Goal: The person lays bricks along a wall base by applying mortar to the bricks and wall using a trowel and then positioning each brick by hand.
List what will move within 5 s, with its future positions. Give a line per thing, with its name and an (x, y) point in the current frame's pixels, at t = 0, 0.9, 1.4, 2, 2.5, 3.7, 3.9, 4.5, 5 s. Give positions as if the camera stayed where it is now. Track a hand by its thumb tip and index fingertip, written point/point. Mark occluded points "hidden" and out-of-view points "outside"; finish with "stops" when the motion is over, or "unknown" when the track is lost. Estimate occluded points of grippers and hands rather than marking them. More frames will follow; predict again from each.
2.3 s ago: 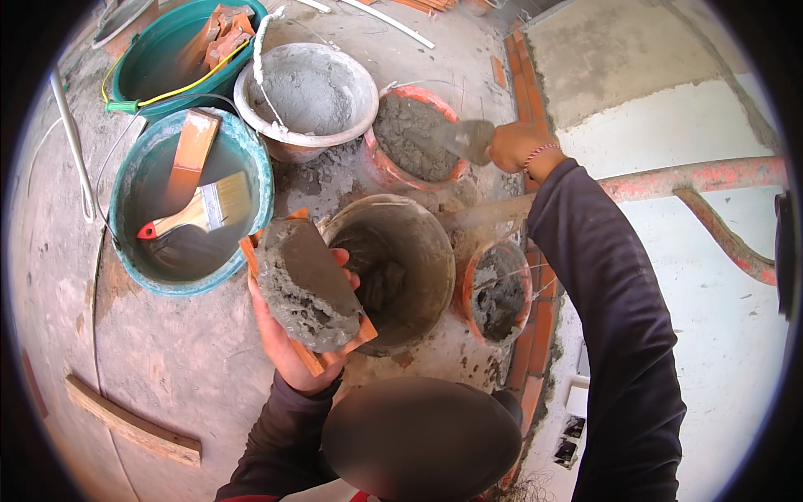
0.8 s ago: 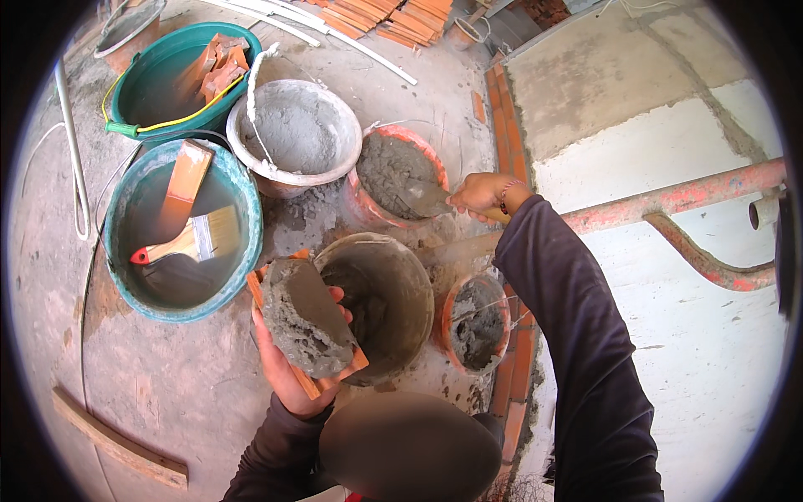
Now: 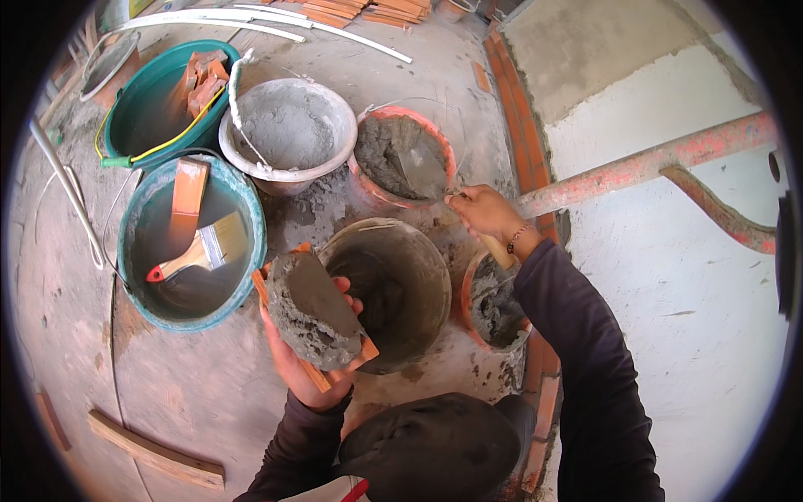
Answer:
steel trowel with wooden handle: (445, 191) (583, 420) outside outside outside outside outside outside outside
orange brick slip with mortared back: (314, 314) (505, 318) (618, 389) (605, 452) (597, 469) (577, 474) stops
left hand: (258, 309)/(308, 267) (521, 310)/(526, 274) (624, 394)/(623, 374) (611, 453)/(610, 438) (601, 471)/(603, 456) (582, 475)/(581, 464) (582, 477)/(580, 466) stops
right hand: (450, 201)/(461, 216) (583, 447)/(584, 451) outside outside (520, 499)/outside outside outside outside outside

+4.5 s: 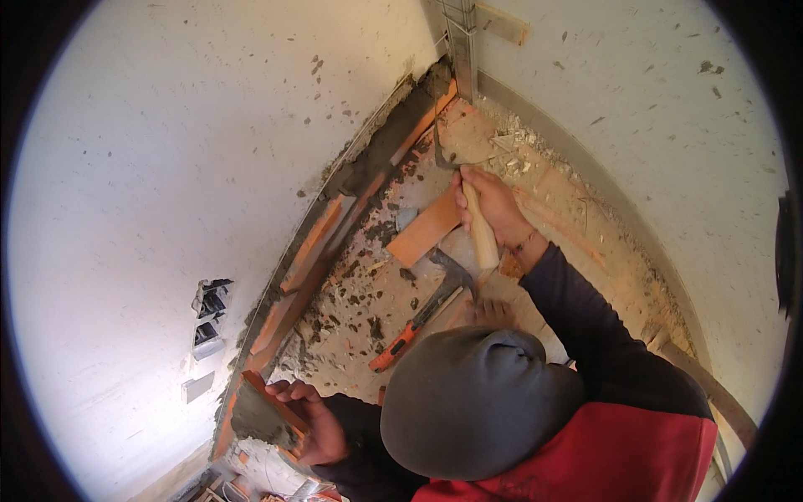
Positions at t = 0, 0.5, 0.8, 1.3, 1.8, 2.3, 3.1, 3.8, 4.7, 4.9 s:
steel trowel with wooden handle: (454, 169) (461, 139) (467, 140) (472, 160) (464, 141) (470, 137) (478, 170) (440, 155) (427, 134) (436, 144)
left hand: (260, 423)/(251, 376) (267, 427)/(254, 378) (264, 429)/(254, 379) (266, 429)/(257, 381) (270, 419)/(256, 381) (268, 421)/(253, 382) (265, 426)/(253, 379) (266, 440)/(255, 390) (265, 441)/(255, 393) (267, 444)/(254, 398)
right hand: (465, 173)/(455, 185) (470, 134)/(461, 148) (478, 139)/(471, 155) (482, 157)/(476, 172) (473, 135)/(467, 151) (480, 130)/(477, 147) (475, 182)/(474, 180) (428, 160)/(427, 162) (418, 138)/(415, 141) (429, 155)/(426, 157)

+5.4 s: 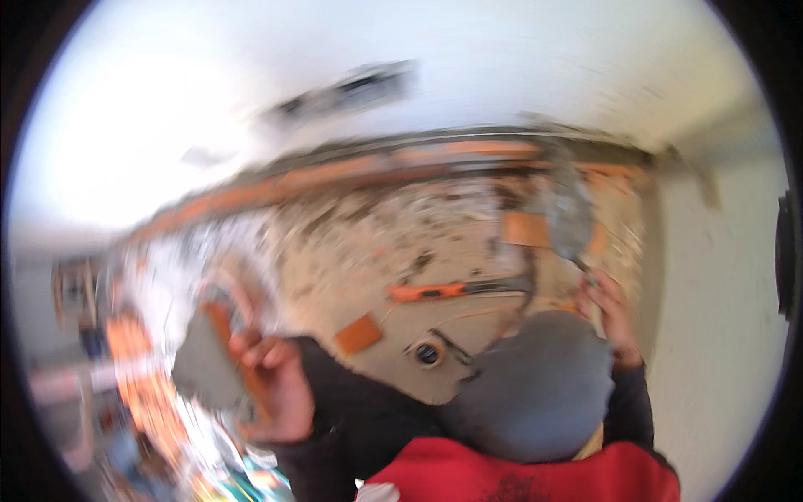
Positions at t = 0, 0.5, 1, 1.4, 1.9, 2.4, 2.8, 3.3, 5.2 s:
steel trowel with wooden handle: (580, 257) (255, 311) (176, 380) (197, 372) (176, 381) (230, 310) (500, 260) (627, 236) (609, 205)
orange brick slip with mortared back: (220, 364) (197, 461) (209, 481) (216, 481) (209, 479) (209, 461) (201, 408) (280, 306) (363, 266)
left hand: (220, 365)/(226, 303) (189, 460)/(176, 420) (203, 483)/(188, 453) (217, 490)/(197, 466) (209, 484)/(187, 467) (204, 467)/(184, 446) (198, 417)/(192, 367) (268, 310)/(287, 243) (354, 266)/(366, 206)
right hand: (596, 289)/(586, 284) (310, 278)/(318, 285) (186, 360)/(195, 367) (197, 370)/(196, 362) (197, 369)/(186, 364) (288, 287)/(284, 268) (542, 279)/(540, 259) (623, 242)/(607, 246) (598, 210)/(586, 211)

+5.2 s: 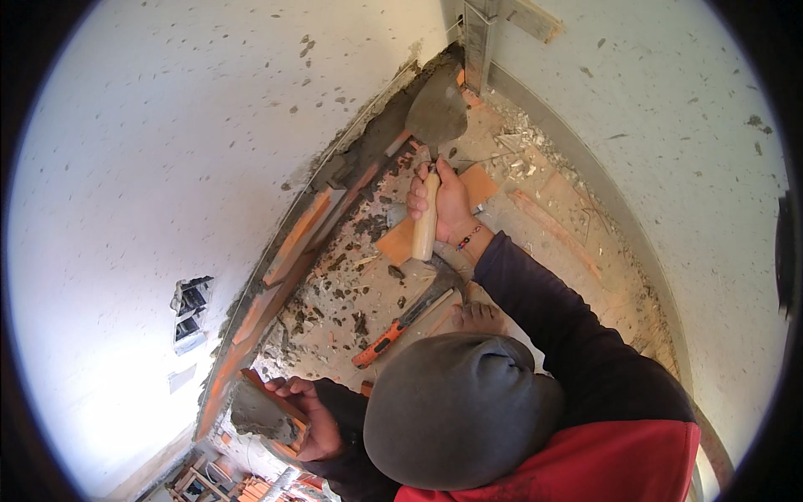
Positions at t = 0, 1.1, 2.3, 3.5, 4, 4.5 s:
steel trowel with wooden handle: (434, 151) (421, 154) (415, 184) (474, 222) stops
orange brick slip with mortared back: (270, 410) (272, 408) (284, 392) (427, 199) (442, 193) (446, 104)
left hand: (257, 420)/(248, 373) (259, 414)/(252, 367) (271, 401)/(266, 345) (384, 178)/(444, 167) (385, 165)/(449, 167) (411, 146)/(414, 128)
right hand: (440, 157)/(425, 175) (424, 159)/(418, 173) (416, 190)/(414, 201) (499, 174)/(452, 182) (494, 179)/(448, 159) (475, 99)/(454, 85)

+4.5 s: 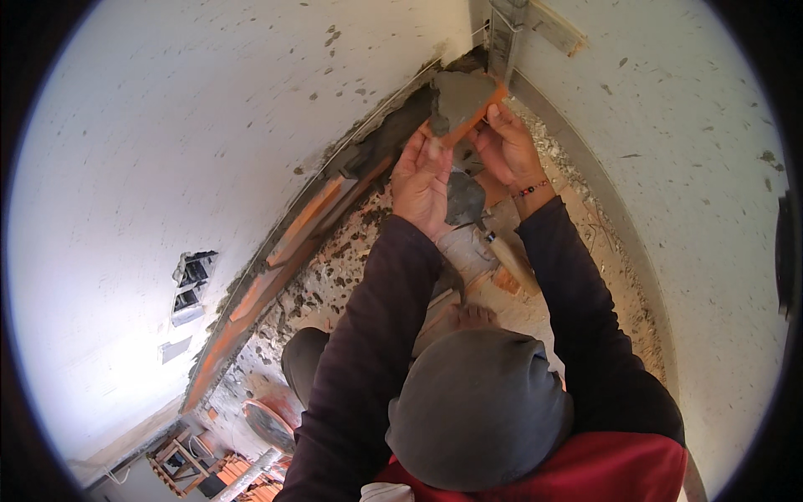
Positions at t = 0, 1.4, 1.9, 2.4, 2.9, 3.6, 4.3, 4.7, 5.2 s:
orange brick slip with mortared back: (464, 105) (461, 74) (463, 68) (462, 65) (463, 67) stops
left hand: (426, 143)/(430, 125) (433, 89)/(442, 95) (436, 81)/(446, 90) (435, 79)/(454, 91) (432, 79)/(452, 94) (437, 78)/(444, 97) (441, 80)/(448, 93) stops
right hand: (494, 104)/(474, 88) (471, 63)/(467, 72) (466, 68)/(471, 74) (452, 76)/(478, 73) (454, 73)/(476, 80) (491, 84)/(489, 84) (484, 146)/(484, 141) (490, 104)/(490, 83) (492, 72)/(486, 51)

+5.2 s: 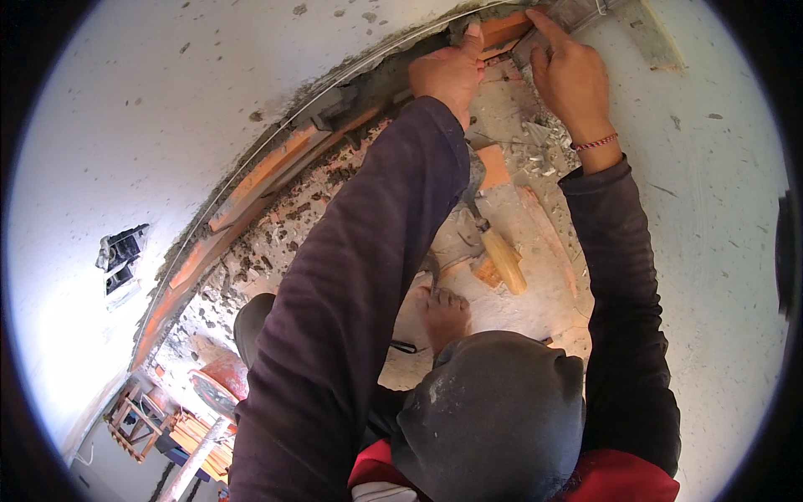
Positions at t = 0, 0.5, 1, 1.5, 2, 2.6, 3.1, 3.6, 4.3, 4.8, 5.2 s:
orange brick slip with mortared back: (502, 30) (488, 32) (484, 31) (483, 29) (510, 34) (521, 32) (525, 31) (493, 30) (475, 23) stops
left hand: (478, 31)/(472, 49) (449, 30)/(449, 47) (441, 25)/(447, 42) (443, 28)/(445, 45) (481, 41)/(479, 72) (497, 49)/(497, 66) (496, 43)/(491, 69) (462, 33)/(464, 58) (425, 50)/(420, 58) (391, 29)/(389, 33) (404, 10)/(405, 14)
right hand: (539, 42)/(538, 17) (521, 59)/(524, 23) (509, 62)/(517, 22) (509, 60)/(511, 24) (532, 67)/(533, 25) (532, 63)/(541, 18) (536, 69)/(542, 25) (515, 91)/(531, 48) (538, 220)/(547, 197) (549, 224)/(555, 203) (551, 225)/(558, 205)

